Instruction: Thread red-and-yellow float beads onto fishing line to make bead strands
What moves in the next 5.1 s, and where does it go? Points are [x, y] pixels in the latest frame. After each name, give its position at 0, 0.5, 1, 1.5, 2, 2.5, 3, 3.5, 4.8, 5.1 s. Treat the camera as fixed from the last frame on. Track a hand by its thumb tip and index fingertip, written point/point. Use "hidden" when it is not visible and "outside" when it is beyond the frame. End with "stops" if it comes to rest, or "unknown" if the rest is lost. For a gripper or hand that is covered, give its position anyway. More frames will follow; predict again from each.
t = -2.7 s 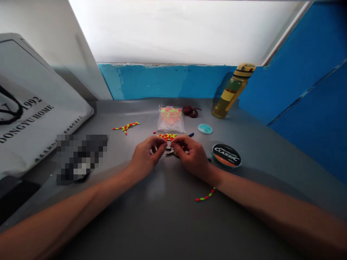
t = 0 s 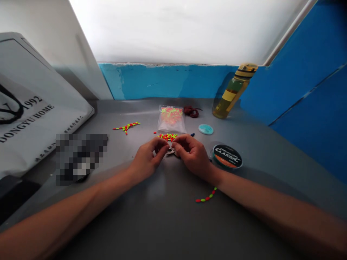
red-and-yellow bead strand on fishing line: [208, 198] [208, 198] [208, 198] [208, 198] [208, 198] [208, 198] [208, 198] [210, 194] [205, 189] [197, 184]
red float bead: [198, 201] [198, 201] [198, 201] [198, 201] [198, 201] [198, 201] [198, 201] [197, 196] [174, 152] [176, 158]
yellow float bead: [203, 200] [203, 200] [203, 200] [203, 200] [203, 200] [203, 200] [203, 200] [203, 200] [196, 188] [186, 182]
left hand: [169, 147]/[168, 148] [168, 146]/[167, 147] [169, 147]/[168, 148] [169, 148]/[167, 149] [169, 147]/[168, 149] [156, 130]/[154, 134] [148, 118]/[143, 122] [150, 130]/[151, 117] [173, 151]/[169, 151] [176, 157]/[174, 156]
right hand: [173, 145]/[173, 144] [169, 149]/[167, 144] [169, 147]/[169, 146] [170, 146]/[171, 145] [172, 142]/[173, 143] [179, 146]/[181, 146] [189, 170]/[191, 170] [204, 199]/[203, 196] [202, 191]/[194, 188] [184, 162]/[176, 162]

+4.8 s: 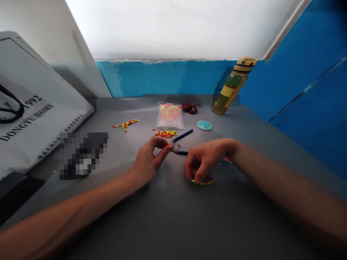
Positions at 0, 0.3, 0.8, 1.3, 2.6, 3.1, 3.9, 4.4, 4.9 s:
red-and-yellow bead strand on fishing line: [202, 183] [194, 178] stops
yellow float bead: [194, 181] [184, 176] stops
left hand: [171, 147]/[167, 147] [174, 152]/[172, 151] [176, 153]/[172, 153] [170, 145]/[166, 146] stops
right hand: [199, 184]/[192, 181] [181, 157]/[174, 157] [186, 169]/[189, 168] [179, 154]/[175, 157] [172, 135]/[177, 139] [170, 142]/[164, 140] [183, 121]/[188, 127] [171, 138]/[173, 142] [176, 132]/[177, 137]

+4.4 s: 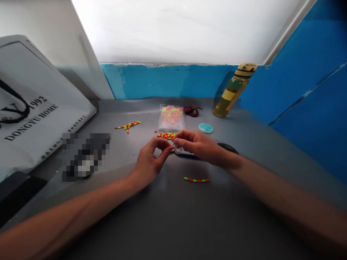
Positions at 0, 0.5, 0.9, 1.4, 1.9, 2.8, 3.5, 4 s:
left hand: [172, 148]/[169, 148] [172, 147]/[169, 147] [171, 148]/[168, 147] [172, 148]/[169, 149] [173, 148]/[168, 148] [175, 148]/[171, 149] [169, 144]/[169, 146] [167, 142]/[167, 145]
right hand: [174, 141]/[175, 144] [178, 135]/[179, 139] [187, 124]/[187, 129] [183, 128]/[187, 133] [179, 132]/[184, 137] [171, 148]/[172, 152] [172, 145]/[175, 149] [173, 144]/[176, 148]

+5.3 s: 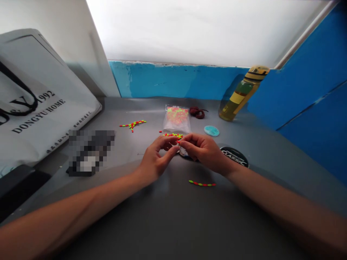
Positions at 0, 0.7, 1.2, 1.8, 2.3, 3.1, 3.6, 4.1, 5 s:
red-and-yellow bead strand on fishing line: [202, 184] [202, 184] [202, 184] [202, 184] [202, 184] [202, 184] [202, 184] [192, 182] [206, 180]
red float bead: [178, 142] hidden hidden hidden hidden hidden hidden [147, 141] [147, 141]
left hand: [178, 147]/[178, 142] [176, 144]/[174, 144] [174, 143]/[173, 144] [161, 125]/[162, 126] [153, 126]/[149, 126] [182, 146]/[181, 149] [154, 135]/[150, 140] [177, 157]/[183, 148] [185, 171]/[189, 173]
right hand: [180, 142]/[181, 146] [177, 147]/[178, 153] [177, 149]/[179, 154] [182, 144]/[184, 149] [188, 135]/[190, 140] [180, 143]/[180, 148] [190, 140]/[188, 129] [200, 184]/[200, 186] [199, 177]/[196, 177]

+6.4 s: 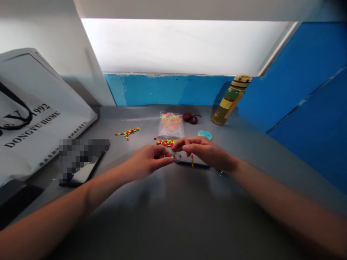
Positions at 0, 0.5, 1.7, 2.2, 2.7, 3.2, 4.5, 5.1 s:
red-and-yellow bead strand on fishing line: [192, 160] hidden [200, 189] stops
left hand: [176, 159]/[171, 164] [171, 152]/[166, 157] [169, 145]/[165, 150] [170, 150]/[167, 154] [166, 148]/[163, 153] [165, 145]/[163, 150] [166, 149]/[164, 153] [169, 153]/[168, 157]
right hand: [182, 149]/[187, 156] [185, 147]/[195, 151] [174, 154]/[185, 163] [178, 142]/[179, 149] [189, 131]/[194, 138] [170, 153]/[174, 153] [192, 130]/[196, 133] [193, 130]/[197, 133]

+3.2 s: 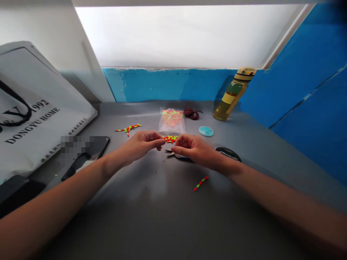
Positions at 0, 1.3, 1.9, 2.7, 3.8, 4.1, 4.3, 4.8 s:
red-and-yellow bead strand on fishing line: [201, 183] [201, 183] [201, 183] [201, 183] [197, 185] [202, 185] [198, 182] [208, 181]
left hand: [166, 140]/[163, 146] [167, 144]/[165, 148] [170, 148]/[169, 152] [170, 150]/[165, 154] [158, 151]/[160, 149] [187, 181]/[187, 180] [187, 183]/[186, 179] [186, 176]/[185, 175]
right hand: [170, 148]/[175, 149] [193, 125]/[197, 127] [194, 125]/[198, 128] [193, 126]/[196, 129] [201, 187]/[200, 187] [195, 186]/[201, 186] [194, 183]/[194, 181] [200, 185]/[201, 185]

